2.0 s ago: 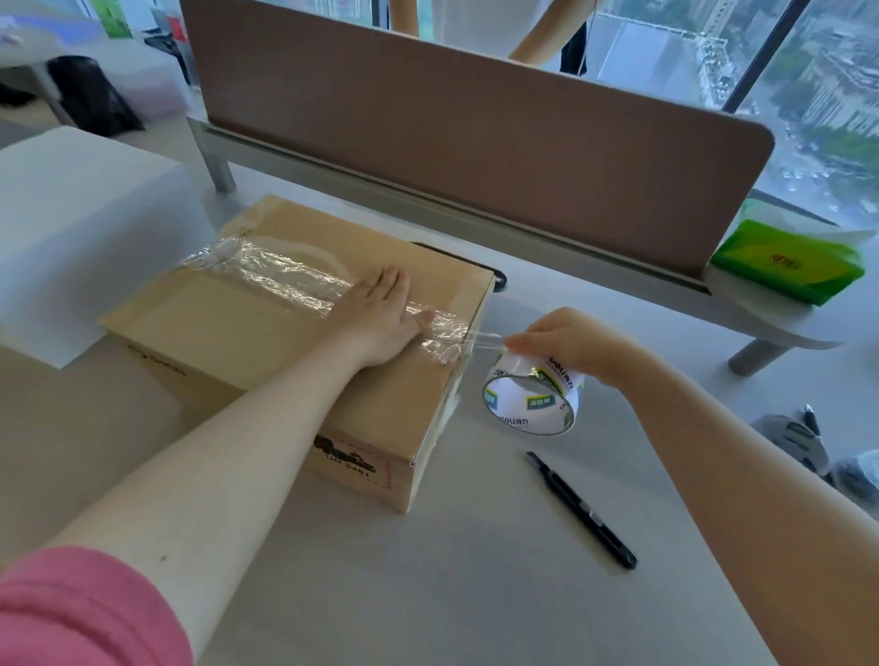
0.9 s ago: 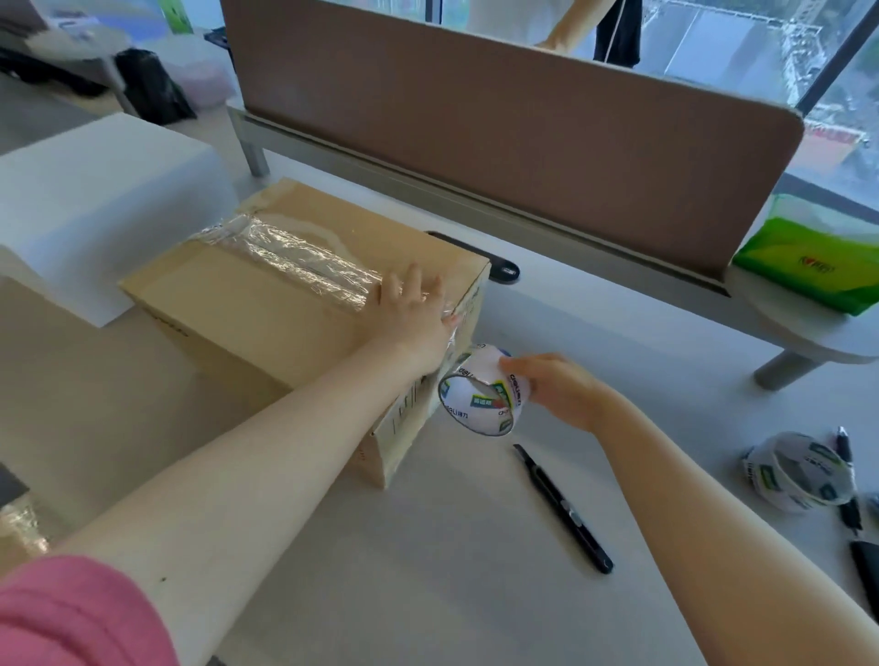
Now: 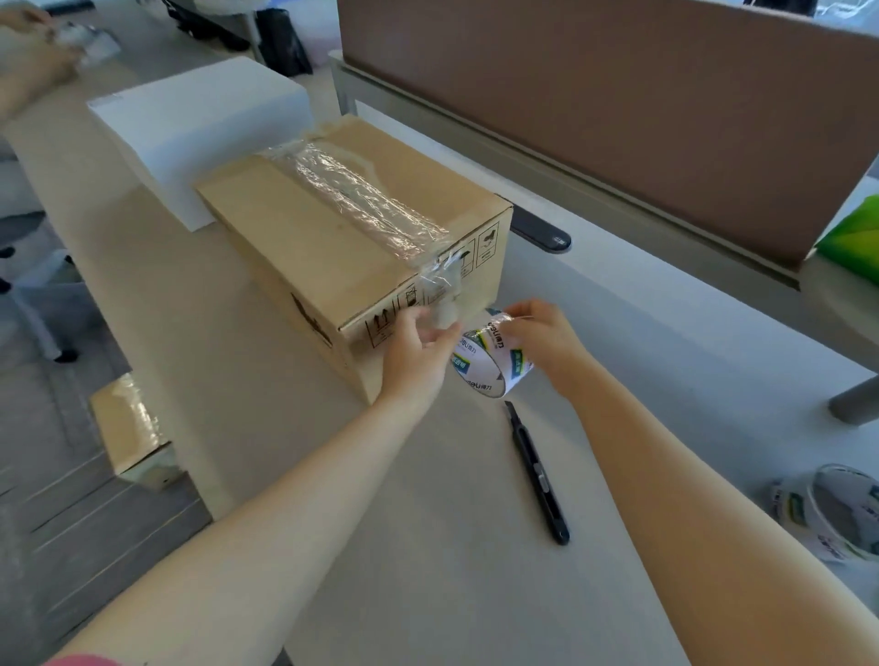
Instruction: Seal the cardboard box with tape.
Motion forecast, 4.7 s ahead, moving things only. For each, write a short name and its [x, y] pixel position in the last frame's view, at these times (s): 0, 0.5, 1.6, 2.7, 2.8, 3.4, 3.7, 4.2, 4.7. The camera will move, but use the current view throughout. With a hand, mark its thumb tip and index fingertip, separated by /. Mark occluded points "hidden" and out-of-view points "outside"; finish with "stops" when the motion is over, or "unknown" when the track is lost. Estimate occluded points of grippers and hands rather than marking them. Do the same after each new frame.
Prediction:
clear tape roll with printed white core: [492, 354] [487, 356] [491, 355] [490, 355] [492, 354] [473, 388] [469, 397] [598, 366] [712, 389]
black utility knife: [538, 474] [538, 474] [526, 298] [523, 283] [526, 281] [541, 403] [541, 455] stops
left hand: [457, 318]/[436, 310] [465, 331]/[459, 310] [474, 335]/[468, 313] [476, 333]/[472, 326] [478, 333]/[475, 326] [461, 359]/[471, 343] [469, 361]/[481, 341] [615, 329]/[600, 294] [747, 362]/[724, 376]
right hand: [505, 329]/[498, 321] [529, 353]/[529, 364] [511, 297]/[494, 276] [482, 278]/[461, 278] [486, 277]/[467, 277] [535, 373]/[547, 387] [521, 392]/[531, 402] [644, 317]/[655, 327] [816, 314]/[813, 327]

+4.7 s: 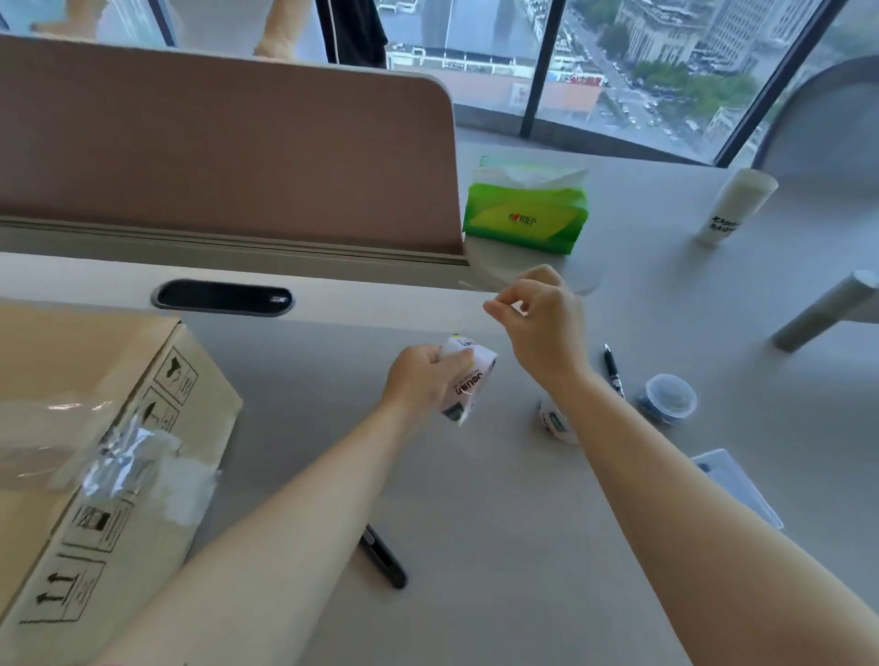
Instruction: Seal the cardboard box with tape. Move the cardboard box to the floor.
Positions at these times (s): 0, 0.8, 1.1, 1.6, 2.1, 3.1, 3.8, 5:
brown cardboard box with clear tape: [89, 467] [89, 467] [89, 467] [89, 467] [26, 448] [34, 430] [135, 421] [230, 402]
clear tape roll with printed white core: [466, 378] [505, 346] [501, 340] [506, 325] stops
left hand: [472, 350]/[464, 374] [509, 326]/[506, 339] [506, 345]/[501, 347] [209, 366]/[221, 375] [41, 429]/[41, 388] [116, 431]/[92, 382] outside outside
right hand: [489, 295]/[493, 303] [530, 277]/[560, 262] [557, 277]/[559, 262] [305, 356]/[308, 363] [146, 421]/[146, 456] [145, 440]/[157, 480] [116, 397]/[150, 426] [199, 382]/[268, 418]

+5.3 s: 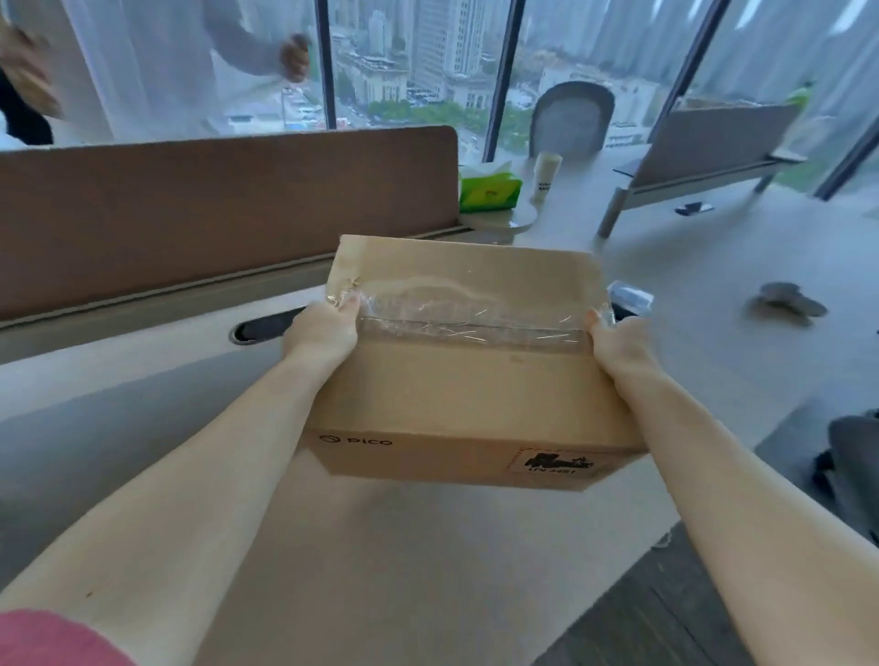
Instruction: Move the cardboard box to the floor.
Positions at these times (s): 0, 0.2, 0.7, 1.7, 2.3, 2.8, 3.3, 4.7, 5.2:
brown cardboard box with clear tape: [470, 360] [552, 401] outside hidden hidden hidden hidden outside outside
left hand: [352, 290]/[346, 319] [444, 303]/[419, 328] [871, 497]/[779, 496] outside outside unknown
right hand: [589, 306]/[595, 329] [715, 372]/[718, 400] outside unknown

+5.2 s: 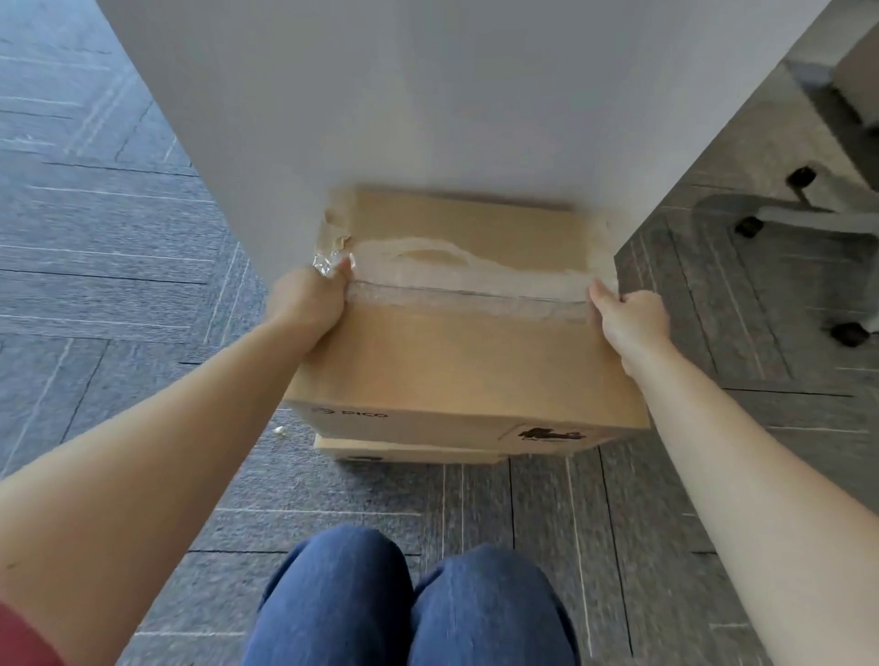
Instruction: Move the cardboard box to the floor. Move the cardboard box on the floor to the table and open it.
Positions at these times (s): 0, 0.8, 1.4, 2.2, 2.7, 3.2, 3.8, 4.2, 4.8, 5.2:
brown cardboard box with clear tape: [467, 320] [429, 352] [406, 292] [406, 292] hidden hidden hidden hidden hidden hidden
left hand: [344, 253]/[329, 300] [333, 306]/[302, 324] [272, 70]/[294, 114] unknown
right hand: [595, 278]/[604, 317] [531, 317]/[538, 340] [537, 99]/[528, 153] unknown

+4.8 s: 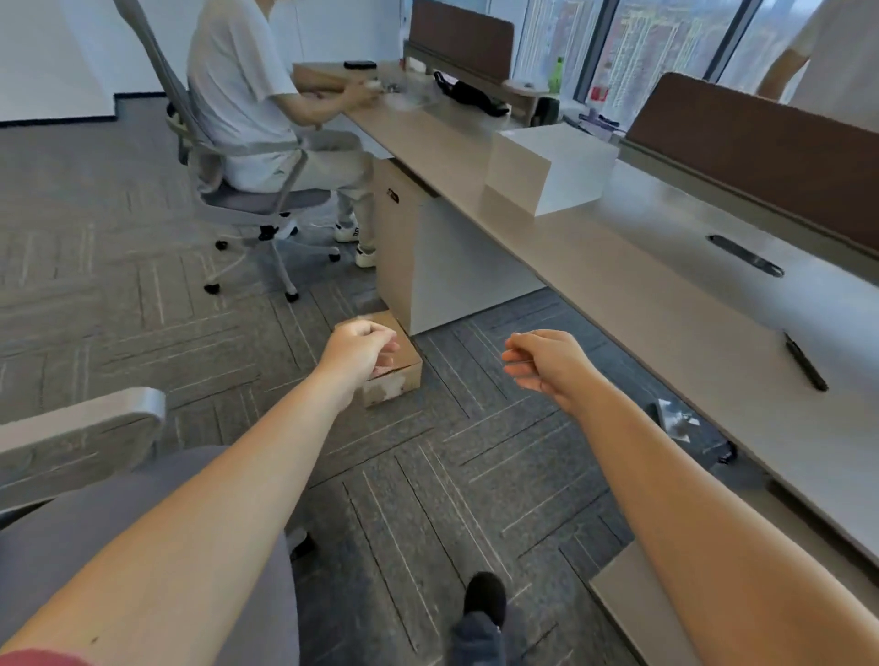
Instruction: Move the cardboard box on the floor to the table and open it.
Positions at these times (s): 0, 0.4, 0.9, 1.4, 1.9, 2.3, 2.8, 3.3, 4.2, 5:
brown cardboard box with torn tape: [389, 360] [389, 360] [389, 360] [389, 360] [377, 349] [369, 316] [353, 218] [413, 182] [604, 225] [657, 240]
left hand: [387, 327]/[398, 335] [392, 257]/[405, 257] [362, 263]/[369, 260] [355, 323]/[352, 331] [357, 358]/[354, 368] [346, 325]/[345, 334] [315, 219]/[307, 236] [369, 168]/[357, 187] [560, 180]/[543, 197] [625, 205]/[607, 209]
right hand: [510, 333]/[504, 344] [474, 243]/[475, 246] [425, 245]/[420, 251] [409, 312]/[409, 319] [402, 347]/[407, 353] [397, 311]/[403, 320] [387, 208]/[400, 226] [455, 171]/[461, 191] [651, 215]/[648, 235] [737, 231]/[749, 237]

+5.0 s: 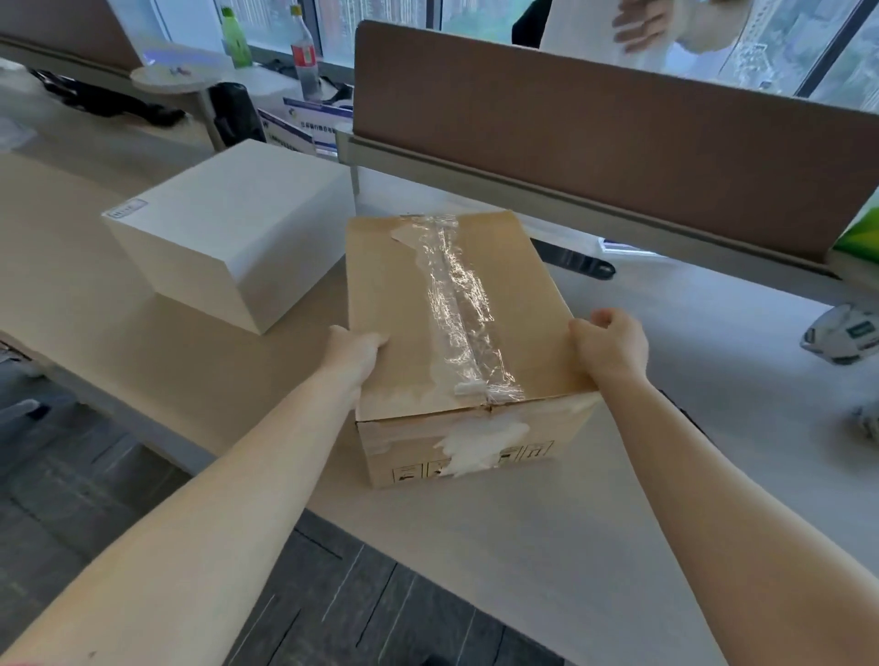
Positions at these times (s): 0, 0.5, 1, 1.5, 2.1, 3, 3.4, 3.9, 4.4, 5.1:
brown cardboard box with torn tape: [464, 343] [510, 335] [494, 321] [502, 289] [497, 290] [490, 326] [494, 314] [487, 337] [498, 320] [500, 341]
left hand: [387, 329]/[361, 332] [477, 336]/[438, 338] [429, 265]/[393, 239] [440, 241]/[419, 201] [510, 218]/[505, 199] [452, 340]/[457, 302] [448, 338]/[445, 329] [459, 281]/[459, 270] [475, 222]/[476, 175] [505, 215]/[498, 225]
right hand: [575, 319]/[591, 310] [562, 332]/[648, 339] [580, 313]/[619, 292] [619, 309]/[620, 318] [649, 284]/[643, 276] [544, 359]/[552, 345] [550, 383]/[563, 373] [574, 301]/[564, 313] [584, 245]/[609, 213] [581, 244]/[583, 251]

